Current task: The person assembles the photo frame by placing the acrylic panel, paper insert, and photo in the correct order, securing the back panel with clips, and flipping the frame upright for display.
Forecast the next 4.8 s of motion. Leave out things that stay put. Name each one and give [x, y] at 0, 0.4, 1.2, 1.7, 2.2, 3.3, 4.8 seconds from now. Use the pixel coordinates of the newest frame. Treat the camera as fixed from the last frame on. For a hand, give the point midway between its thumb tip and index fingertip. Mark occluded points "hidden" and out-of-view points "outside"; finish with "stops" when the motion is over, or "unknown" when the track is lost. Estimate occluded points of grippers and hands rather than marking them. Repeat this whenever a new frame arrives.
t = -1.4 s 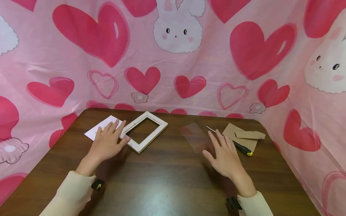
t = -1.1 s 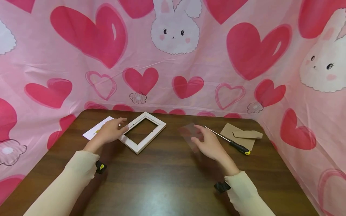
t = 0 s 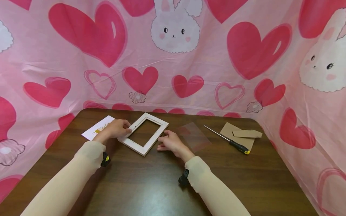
white photo frame: [143, 133] [148, 136] [159, 141] [166, 144] [169, 146] stops
left hand: [129, 130] [133, 135] [145, 143] [151, 147] [154, 149] stops
right hand: [159, 136] [163, 136] [173, 140] [180, 143] [183, 145] [195, 136] [207, 139]

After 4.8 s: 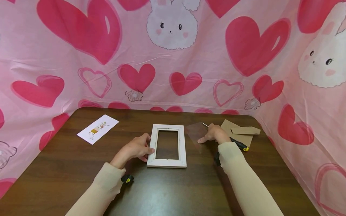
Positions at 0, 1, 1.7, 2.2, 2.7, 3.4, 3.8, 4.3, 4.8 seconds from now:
clear acrylic panel: [198, 136] [198, 135] [200, 138] [202, 138] [196, 132] [171, 138] [167, 142] stops
right hand: [206, 137] [205, 138] [207, 138] [211, 137] [205, 131] [180, 141] [176, 143] stops

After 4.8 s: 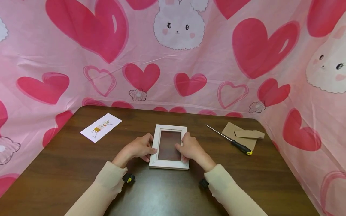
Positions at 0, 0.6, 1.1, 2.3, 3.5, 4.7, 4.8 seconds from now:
white photo card with cartoon drawing: [101, 127] [101, 127] [101, 127] [101, 127] [101, 127] [108, 129] [108, 129]
left hand: [155, 149] [154, 148] [154, 149] [155, 149] [124, 127] [108, 131] [109, 131]

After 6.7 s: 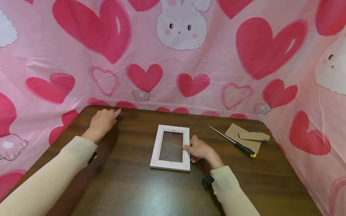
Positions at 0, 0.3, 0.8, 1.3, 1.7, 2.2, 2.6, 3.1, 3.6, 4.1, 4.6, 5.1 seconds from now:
white photo card with cartoon drawing: [116, 113] [108, 121] [122, 121] [149, 131] [161, 139] [167, 142] [169, 144] stops
left hand: [110, 119] [105, 114] [116, 115] [140, 128] [154, 135] [159, 138] [162, 137] [165, 137] [167, 139] stops

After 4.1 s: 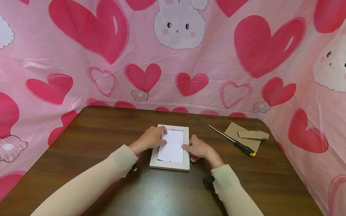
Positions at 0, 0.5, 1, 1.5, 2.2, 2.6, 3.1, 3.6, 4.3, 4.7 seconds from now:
left hand: [166, 139] [167, 139] [167, 139] [165, 137] [157, 139] stops

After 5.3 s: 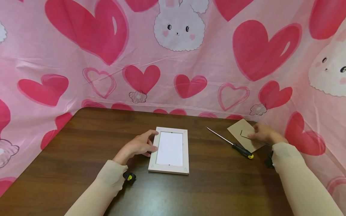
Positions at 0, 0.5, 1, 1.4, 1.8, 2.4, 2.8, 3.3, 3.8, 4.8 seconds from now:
brown back panel with stand: [246, 136] [242, 126] [219, 124] [197, 130] [180, 137] [173, 143] [170, 144] stops
right hand: [254, 133] [252, 124] [228, 122] [204, 128] [187, 136] [180, 142] [177, 143] [177, 143] [178, 141] [175, 141]

